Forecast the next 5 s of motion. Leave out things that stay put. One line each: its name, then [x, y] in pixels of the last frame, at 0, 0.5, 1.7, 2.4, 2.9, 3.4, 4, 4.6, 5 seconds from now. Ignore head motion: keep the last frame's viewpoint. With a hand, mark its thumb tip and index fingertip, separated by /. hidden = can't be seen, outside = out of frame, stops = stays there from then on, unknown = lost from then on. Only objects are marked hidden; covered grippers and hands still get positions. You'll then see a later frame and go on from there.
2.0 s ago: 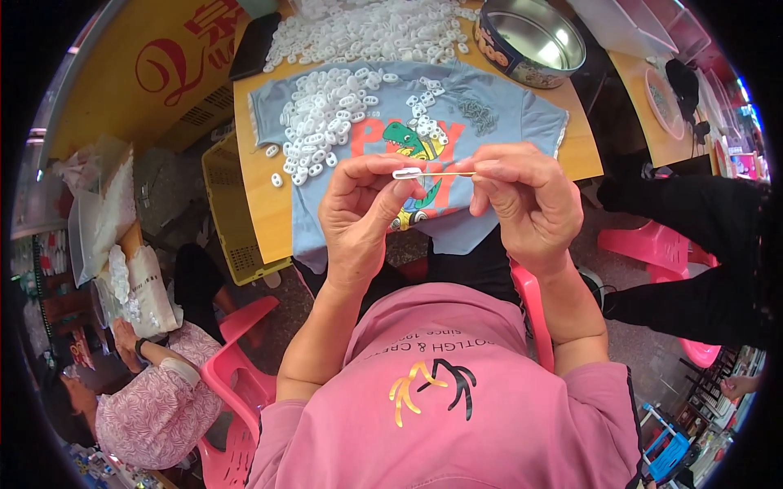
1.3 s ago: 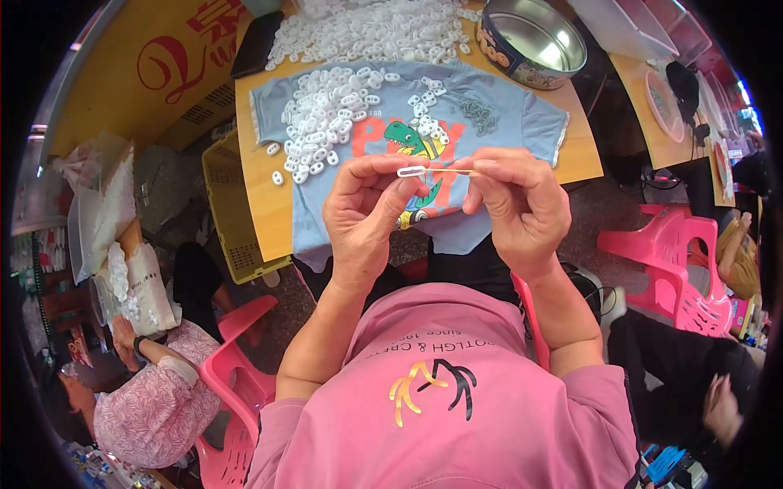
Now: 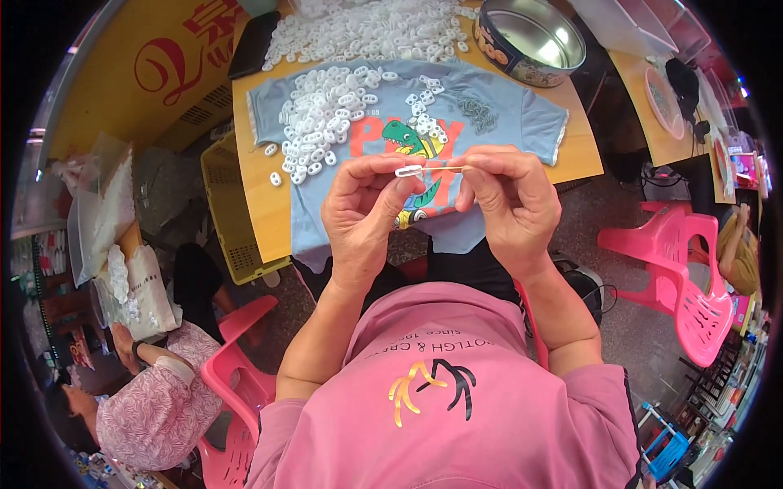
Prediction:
thin wooden toothpick: [449, 169] [444, 164] [435, 154] [431, 164] stops
right hand: [469, 176]/[473, 164] [472, 167]/[467, 159] [452, 150]/[447, 146] [436, 171]/[434, 158] [453, 173]/[442, 161] [447, 174]/[441, 160] [433, 173]/[428, 165] [447, 177]/[442, 166] [442, 171]/[434, 162]

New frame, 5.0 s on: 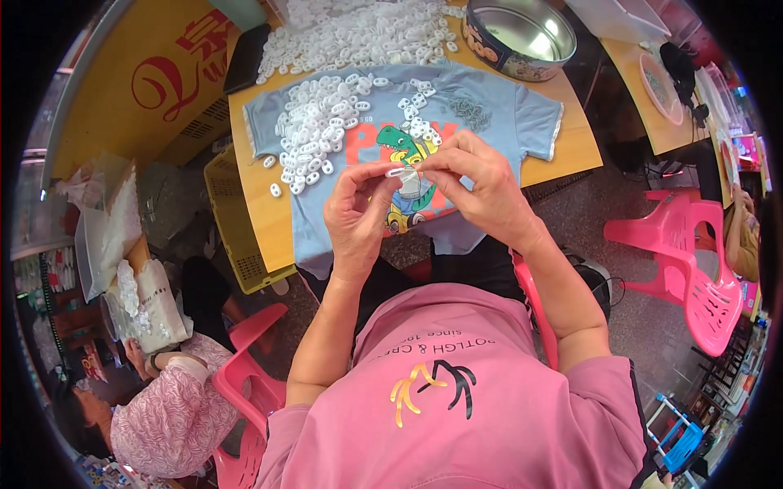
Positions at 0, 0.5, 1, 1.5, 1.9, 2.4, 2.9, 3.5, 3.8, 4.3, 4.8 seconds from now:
white oval plastic cord-lock shell: [399, 172] [401, 172] [396, 169] [396, 164] [394, 155] [388, 154] [396, 158] [382, 151] [385, 154] [381, 159] [387, 169]
thin wooden toothpick: [422, 170] [424, 169] [414, 168] [416, 163] [417, 160] [415, 158] [418, 161] [413, 171] [412, 169] [406, 171] [409, 176]
left hand: [394, 184]/[387, 169] [397, 183]/[390, 168] [394, 180]/[388, 165] [393, 175]/[388, 159] [394, 167]/[393, 148] [388, 162]/[388, 147] [396, 172]/[392, 148] [388, 165]/[377, 142] [386, 164]/[376, 145] [379, 170]/[373, 156] [386, 180]/[378, 163]
right hand: [436, 174]/[427, 166] [436, 175]/[430, 166] [434, 174]/[429, 165] [429, 168]/[422, 162] [431, 167]/[424, 155] [432, 162]/[425, 151] [430, 169]/[424, 160] [431, 179]/[426, 169] [427, 174]/[423, 165] [415, 180]/[412, 169] [413, 184]/[410, 172]

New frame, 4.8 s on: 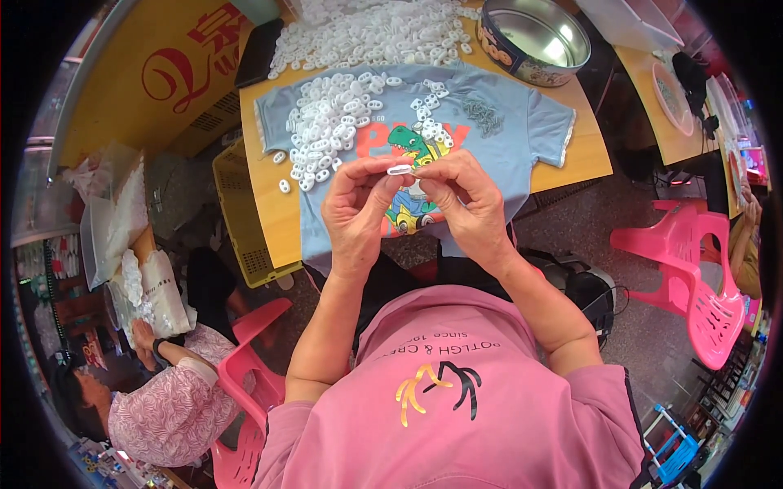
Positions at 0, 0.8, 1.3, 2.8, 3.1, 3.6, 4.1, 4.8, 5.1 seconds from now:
white oval plastic cord-lock shell: [399, 170] [394, 167] [396, 167] [393, 147] [392, 146] [383, 132] [372, 125] [378, 110] [379, 117]
thin wooden toothpick: [420, 177] [425, 173] [426, 170] [413, 149] [412, 148] [409, 135] [414, 131] [420, 126] [410, 134]
left hand: [397, 180]/[390, 163] [392, 179]/[385, 162] [395, 180]/[388, 163] [390, 154]/[386, 140] [391, 149]/[388, 140] [383, 131]/[378, 126] [371, 126]/[370, 119] [369, 110]/[375, 100] [368, 117]/[376, 106]
right hand: [424, 185]/[421, 173] [448, 185]/[442, 174] [447, 178]/[440, 166] [424, 156]/[419, 147] [417, 155]/[413, 149] [417, 144]/[416, 136] [423, 144]/[422, 138] [434, 137]/[430, 127] [420, 143]/[410, 126]

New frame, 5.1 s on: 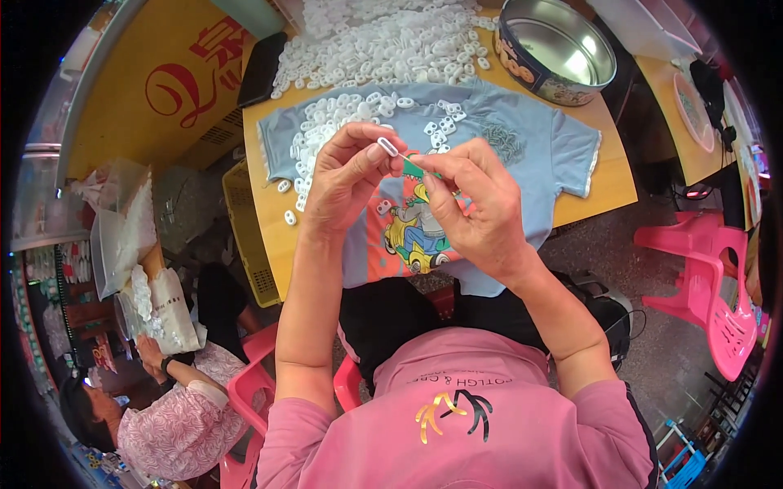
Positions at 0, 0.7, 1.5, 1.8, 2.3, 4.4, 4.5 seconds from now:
white oval plastic cord-lock shell: [388, 147] [399, 159] [400, 157] [401, 153] [398, 148] stops
left hand: [376, 147]/[384, 134] [387, 160]/[391, 144] [390, 160]/[393, 144] [390, 157]/[394, 142] [389, 151]/[392, 137] stops

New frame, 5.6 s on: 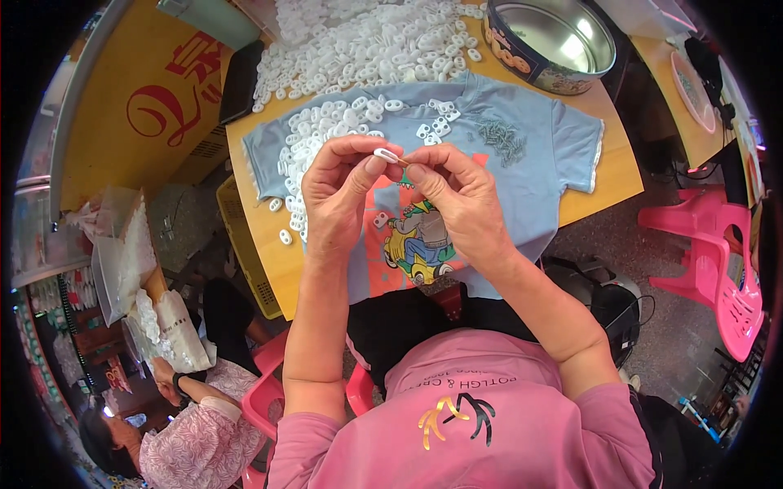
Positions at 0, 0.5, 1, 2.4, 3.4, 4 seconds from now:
left hand: [377, 161]/[378, 144] [383, 160]/[378, 140] [392, 155]/[387, 142] [380, 168]/[373, 151] [378, 160]/[376, 150] [365, 168]/[373, 151]
right hand: [413, 171]/[404, 163] [416, 170]/[409, 162] [423, 163]/[407, 135] [412, 174]/[402, 160] [417, 165]/[409, 156] [421, 177]/[411, 168]

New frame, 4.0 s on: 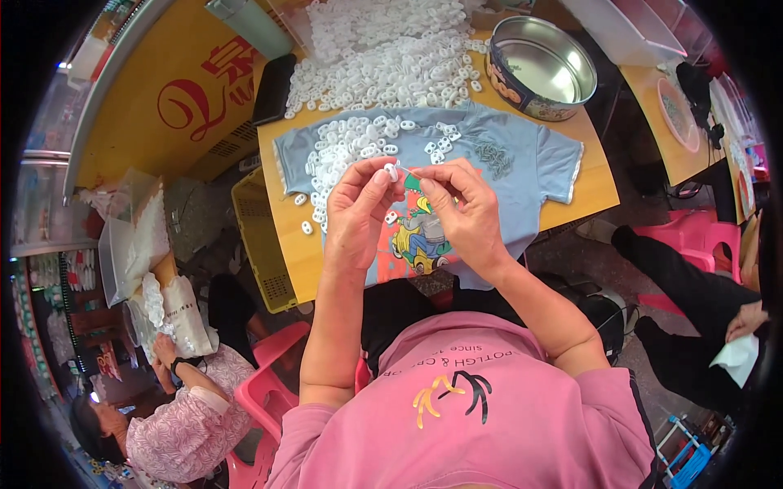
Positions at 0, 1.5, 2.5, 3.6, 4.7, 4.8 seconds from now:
white oval plastic cord-lock shell: [391, 171] [400, 175] [397, 179] [383, 189] hidden hidden
thin wooden toothpick: [414, 172] [414, 178] [406, 194] [450, 176] [527, 166] [533, 163]
left hand: [383, 172]/[390, 159] [390, 177]/[396, 164] [384, 177]/[400, 168] [416, 175]/[413, 174] [358, 187]/[353, 181] [379, 210]/[372, 207]
right hand: [427, 182]/[420, 175] [420, 181]/[415, 174] [418, 195]/[412, 189] [465, 179]/[459, 171] [530, 173]/[532, 165] [534, 171]/[536, 161]

